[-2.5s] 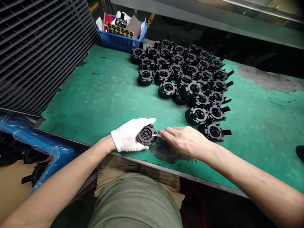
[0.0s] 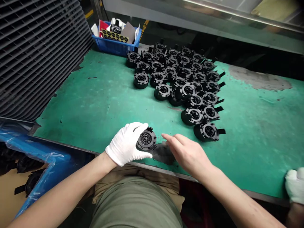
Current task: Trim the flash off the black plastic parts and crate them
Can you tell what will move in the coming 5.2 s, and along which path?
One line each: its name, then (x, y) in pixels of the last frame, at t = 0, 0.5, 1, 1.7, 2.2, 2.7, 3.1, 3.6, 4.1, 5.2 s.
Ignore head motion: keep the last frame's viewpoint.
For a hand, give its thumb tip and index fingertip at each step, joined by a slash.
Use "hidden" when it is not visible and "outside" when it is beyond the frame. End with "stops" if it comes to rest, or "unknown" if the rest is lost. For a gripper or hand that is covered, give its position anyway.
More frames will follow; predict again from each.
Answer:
small metal trimming knife: (164, 140) (158, 144) (157, 143) (156, 141) (158, 137) (158, 137) (164, 136) (170, 130) (169, 134) (179, 162)
left hand: (152, 156)/(147, 124) (154, 157)/(152, 125) (154, 156)/(152, 125) (151, 155)/(153, 125) (146, 153)/(151, 125) (145, 150)/(150, 126) (146, 157)/(150, 125) (147, 155)/(150, 129) (148, 154)/(151, 129) (154, 149)/(155, 124)
right hand: (170, 143)/(165, 135) (164, 147)/(160, 143) (166, 147)/(161, 143) (165, 145)/(160, 139) (162, 141)/(160, 137) (167, 140)/(163, 141) (169, 141)/(164, 135) (171, 136)/(167, 128) (168, 138)/(164, 128) (163, 135)/(160, 139)

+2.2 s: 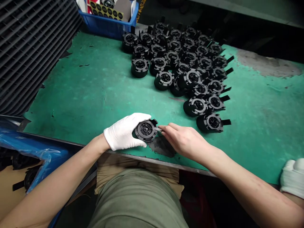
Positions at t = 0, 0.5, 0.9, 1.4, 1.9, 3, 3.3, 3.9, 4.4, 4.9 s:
round black plastic part: (146, 130) (146, 130) (145, 133) (146, 134) (146, 134) (150, 132) (206, 98) (165, 121) (146, 131) (144, 131)
small metal trimming knife: (159, 129) (158, 130) (165, 128) (172, 122) (171, 127) (181, 155) (228, 129) (190, 128) (173, 127) (160, 137)
left hand: (146, 146)/(150, 117) (145, 143)/(150, 119) (147, 150)/(150, 118) (147, 149)/(150, 122) (148, 148)/(151, 122) (154, 142)/(155, 116) (140, 120)/(136, 99) (143, 136)/(137, 108) (147, 145)/(149, 113) (150, 147)/(148, 114)
right hand: (163, 133)/(161, 129) (168, 133)/(164, 133) (170, 134)/(165, 127) (173, 128)/(168, 120) (169, 130)/(164, 120) (164, 128)/(160, 131) (191, 122)/(193, 117) unknown

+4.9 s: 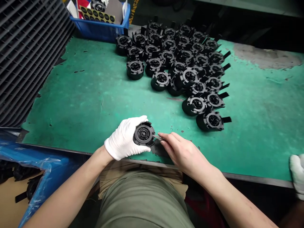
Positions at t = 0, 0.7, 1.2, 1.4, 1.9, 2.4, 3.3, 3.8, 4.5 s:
small metal trimming knife: (160, 139) (157, 139) (155, 137) (155, 138) (156, 133) (156, 135) (156, 135) (160, 136) (159, 142)
left hand: (150, 150)/(146, 117) (151, 149)/(147, 119) (150, 148)/(147, 120) (149, 149)/(148, 120) (149, 150)/(149, 122) (149, 149)/(149, 122) unknown
right hand: (164, 144)/(160, 135) (169, 148)/(159, 137) (167, 146)/(160, 140) (164, 144)/(160, 140) (166, 139)/(160, 134) (167, 138)/(161, 137) (170, 139)/(161, 137) (168, 139)/(165, 137) (163, 148)/(160, 139)

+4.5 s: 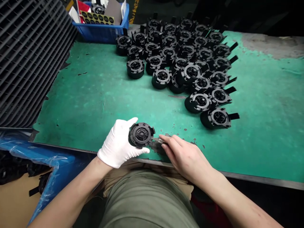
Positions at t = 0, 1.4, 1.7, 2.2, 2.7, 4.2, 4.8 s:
small metal trimming knife: (161, 141) (156, 135) stops
left hand: (148, 153)/(135, 117) (151, 153)/(143, 121) (152, 153)/(143, 122) (150, 153)/(144, 122) (151, 153)/(143, 122) (152, 153)/(144, 120) (152, 152)/(146, 120)
right hand: (164, 146)/(161, 137) (173, 145)/(159, 133) (172, 146)/(158, 134) (169, 138)/(159, 133) (170, 146)/(159, 135) (171, 143)/(158, 134) (169, 139)/(160, 135)

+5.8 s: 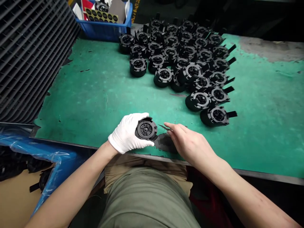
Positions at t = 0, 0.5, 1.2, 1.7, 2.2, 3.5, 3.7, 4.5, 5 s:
round black plastic part: (146, 129) (145, 133) (146, 133) (145, 129) (148, 130) (149, 129) (148, 130) (150, 129) (152, 128)
small metal trimming knife: (166, 128) (159, 133) (157, 135) (164, 132) (157, 136) (156, 133) (156, 132) (171, 126) (164, 130)
left hand: (154, 146)/(148, 115) (149, 148)/(150, 119) (149, 148)/(150, 120) (156, 145)/(143, 114) (161, 141)/(147, 116) (159, 137)/(146, 116) (158, 137)/(145, 116) (153, 143)/(154, 111) (155, 141)/(159, 113)
right hand: (171, 134)/(166, 126) (167, 138)/(161, 130) (170, 140)/(160, 134) (170, 136)/(165, 128) (163, 143)/(159, 131) (167, 141)/(163, 138) (168, 142)/(163, 139) (176, 132)/(171, 125) (176, 133)/(168, 129)

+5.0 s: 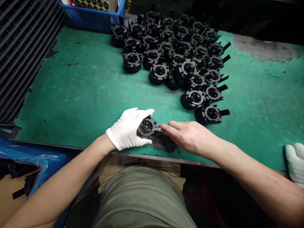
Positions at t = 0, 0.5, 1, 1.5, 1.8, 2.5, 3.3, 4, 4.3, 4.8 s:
round black plastic part: (147, 127) (147, 127) (146, 127) (146, 127) (146, 128) (145, 127) (155, 136) stops
small metal trimming knife: (159, 129) (159, 130) (160, 127) (158, 127) (158, 127) (157, 128) (167, 139) (164, 135) (163, 135) (177, 135)
left hand: (150, 140)/(153, 112) (149, 142)/(154, 113) (153, 142)/(147, 110) (153, 140)/(150, 111) (153, 140)/(150, 111) (152, 140)/(150, 112) (161, 152)/(151, 117) (161, 149)/(155, 123) (160, 148)/(155, 123) (159, 151)/(154, 123)
right hand: (171, 132)/(163, 128) (171, 130)/(162, 127) (169, 131)/(163, 123) (172, 127)/(163, 124) (170, 127)/(162, 124) (168, 125)/(160, 124) (176, 146)/(169, 133) (177, 143)/(167, 133) (177, 143)/(167, 134) (181, 144)/(177, 131)

